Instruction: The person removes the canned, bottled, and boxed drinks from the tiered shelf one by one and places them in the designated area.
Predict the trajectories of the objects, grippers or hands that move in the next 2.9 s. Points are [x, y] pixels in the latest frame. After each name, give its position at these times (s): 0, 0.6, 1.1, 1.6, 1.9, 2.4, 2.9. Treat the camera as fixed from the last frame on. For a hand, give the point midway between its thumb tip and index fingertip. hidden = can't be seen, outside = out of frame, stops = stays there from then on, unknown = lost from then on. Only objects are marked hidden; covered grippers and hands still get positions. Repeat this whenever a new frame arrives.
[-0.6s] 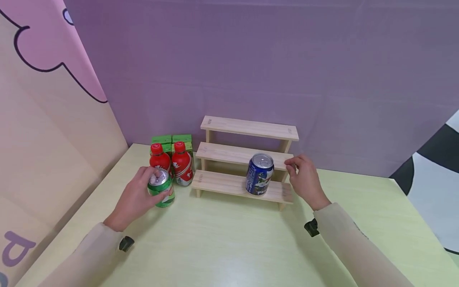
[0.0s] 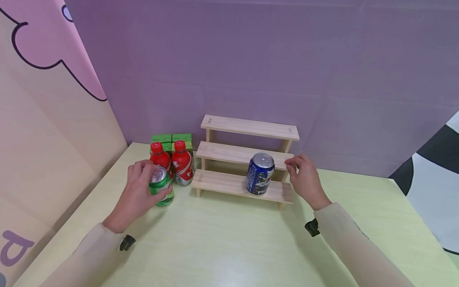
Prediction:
blue soda can: [260, 174] [260, 174] [260, 174] [260, 175] [260, 175] [249, 176] [228, 184]
left hand: [176, 179] [221, 175] [261, 171] [273, 169] [274, 169] [262, 171] [241, 178]

